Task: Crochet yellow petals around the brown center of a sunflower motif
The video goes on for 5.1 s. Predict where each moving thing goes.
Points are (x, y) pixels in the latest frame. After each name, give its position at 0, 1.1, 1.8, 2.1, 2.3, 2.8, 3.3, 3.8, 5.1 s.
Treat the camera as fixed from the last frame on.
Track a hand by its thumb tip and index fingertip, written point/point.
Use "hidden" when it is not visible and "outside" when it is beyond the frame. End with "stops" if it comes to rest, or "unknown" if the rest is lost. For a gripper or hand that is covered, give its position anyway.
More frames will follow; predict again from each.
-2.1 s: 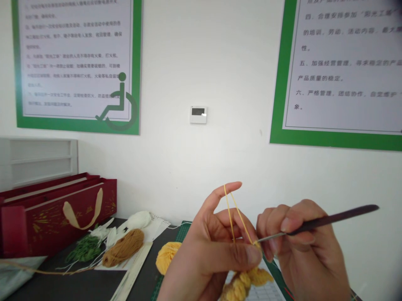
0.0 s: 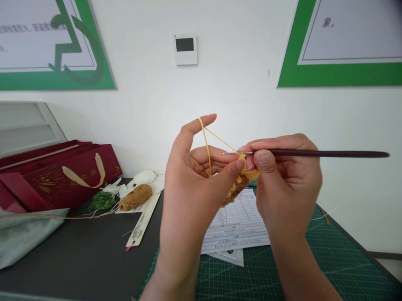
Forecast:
crochet hook with dark handle: (306, 153) (285, 146) (300, 140) (339, 140) (345, 158) (312, 199) (340, 161) (335, 149) (260, 196)
yellow and brown crocheted sunflower: (237, 179) (234, 192) (230, 196) (229, 199) (229, 202) (231, 201) (232, 198) (229, 198) (229, 192)
left hand: (252, 161)/(218, 119) (260, 164)/(220, 125) (253, 166)/(215, 127) (254, 167)/(215, 128) (253, 166)/(216, 129) (253, 163)/(213, 127) (260, 161)/(217, 129) (257, 162)/(218, 128) (252, 157)/(207, 125)
right hand: (256, 146)/(260, 150) (272, 144)/(264, 151) (291, 142)/(277, 149) (296, 150)/(284, 151) (288, 165)/(284, 163) (265, 185)/(270, 173) (295, 162)/(291, 157) (297, 153)/(291, 153) (238, 177)/(244, 180)

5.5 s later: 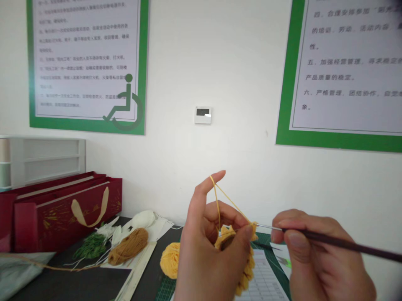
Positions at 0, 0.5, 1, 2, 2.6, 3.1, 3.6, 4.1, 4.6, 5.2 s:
crochet hook with dark handle: (332, 242) (336, 249) (280, 215) (292, 224) (296, 213) (319, 217) (312, 273) (276, 258) (275, 217) (309, 222)
yellow and brown crocheted sunflower: (236, 257) (235, 259) (239, 252) (255, 286) (244, 269) (237, 273) (241, 270) (239, 257) (238, 265) (242, 276)
left hand: (256, 221)/(218, 174) (258, 224)/(228, 182) (260, 220)/(228, 178) (286, 276)/(264, 196) (278, 238)/(243, 183) (269, 240)/(241, 190) (270, 237)/(234, 186) (261, 223)/(223, 179) (265, 234)/(232, 182) (275, 263)/(251, 189)
right hand: (285, 227)/(277, 226) (283, 233)/(276, 233) (269, 208)/(267, 227) (296, 211)/(285, 226) (283, 214)/(274, 219) (298, 222)/(286, 224) (274, 254)/(260, 254) (264, 235)/(259, 240) (267, 208)/(261, 223) (307, 219)/(292, 228)

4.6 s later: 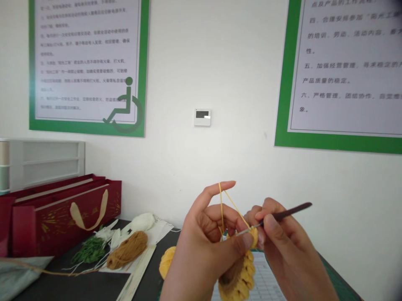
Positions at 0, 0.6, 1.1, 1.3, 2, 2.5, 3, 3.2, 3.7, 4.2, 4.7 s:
crochet hook with dark handle: (274, 219) (306, 224) (298, 222) (306, 222) (296, 218) (303, 225) (312, 213) (320, 219) (322, 282) (306, 262) (301, 213)
yellow and brown crocheted sunflower: (237, 268) (241, 278) (245, 245) (251, 238) (238, 238) (247, 256) (238, 245) (237, 246) (234, 244) (243, 247) (234, 243)
left hand: (264, 236)/(231, 184) (273, 265)/(249, 191) (263, 225)/(239, 183) (286, 254)/(242, 183) (266, 226)/(226, 178) (278, 240)/(237, 188) (267, 235)/(241, 196) (265, 240)/(243, 199) (263, 235)/(240, 198) (273, 228)/(234, 190) (264, 235)/(244, 198)
right hand: (266, 211)/(260, 226) (304, 221)/(290, 230) (262, 215)/(260, 212) (270, 212)/(268, 210) (274, 215)/(267, 214) (278, 225)/(273, 224) (298, 222)/(286, 221) (302, 227)/(289, 226) (272, 246)/(265, 249) (270, 235)/(274, 245) (282, 210)/(276, 227)

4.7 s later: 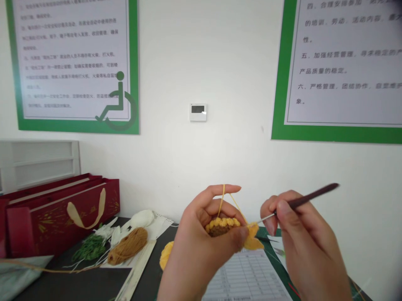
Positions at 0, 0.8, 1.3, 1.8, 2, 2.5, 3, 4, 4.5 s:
crochet hook with dark handle: (295, 204) (300, 219) (300, 223) (319, 235) (310, 215) (288, 215) (274, 254) (306, 206) (330, 216)
yellow and brown crocheted sunflower: (229, 236) (229, 237) (231, 229) (239, 241) (233, 241) (222, 229) (228, 231) (229, 231) (231, 233)
left hand: (259, 227)/(239, 191) (261, 232)/(239, 192) (264, 216)/(230, 180) (275, 234)/(245, 185) (270, 241)/(246, 186) (256, 225)/(234, 181) (263, 223)/(228, 182) (260, 226)/(239, 193) (266, 228)/(243, 196)
right hand: (276, 202)/(271, 218) (255, 218)/(261, 219) (259, 212)/(267, 215) (279, 230)/(279, 228) (296, 221)/(290, 225) (264, 214)/(261, 220) (261, 227)/(260, 229) (289, 212)/(280, 210) (293, 224)/(287, 223)

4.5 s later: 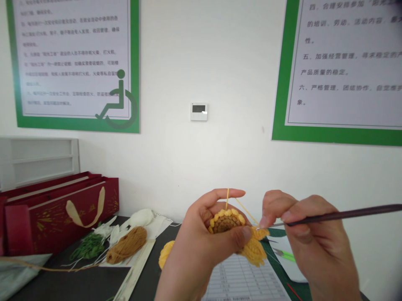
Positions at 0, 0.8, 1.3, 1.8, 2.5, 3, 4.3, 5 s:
crochet hook with dark handle: (332, 217) (294, 259) (303, 208) (299, 208) (293, 210) (293, 256) (296, 205) (331, 246)
yellow and brown crocheted sunflower: (232, 232) (235, 227) (232, 226) (238, 232) (233, 234) (241, 239) (235, 230) (231, 228)
left hand: (267, 228)/(244, 196) (269, 221)/(237, 187) (264, 222)/(244, 192) (271, 223)/(248, 192) (271, 239)/(254, 206) (285, 246)/(259, 199) (274, 228)/(249, 197) (262, 224)/(247, 203)
right hand: (295, 224)/(289, 223) (265, 229)/(272, 234) (286, 205)/(280, 223) unknown

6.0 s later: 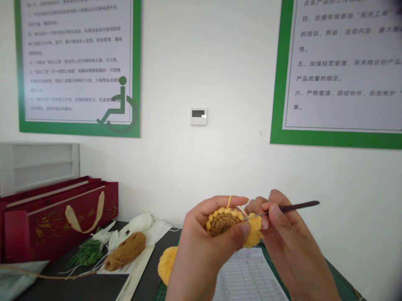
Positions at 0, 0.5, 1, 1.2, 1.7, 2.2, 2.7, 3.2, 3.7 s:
crochet hook with dark handle: (283, 209) (295, 219) (310, 231) (287, 262) (273, 216) (288, 263) (298, 203) (301, 207) (301, 207)
yellow and brown crocheted sunflower: (230, 228) (245, 246) (232, 237) (240, 248) (231, 236) (240, 257) (262, 234) (259, 240) (239, 230)
left hand: (258, 221)/(244, 203) (276, 245)/(256, 206) (267, 238)/(248, 229) (267, 250)/(229, 234) (262, 242)/(231, 241) (265, 256)/(231, 233) (249, 235)/(229, 235) (293, 254)/(228, 172) (269, 224)/(218, 173)

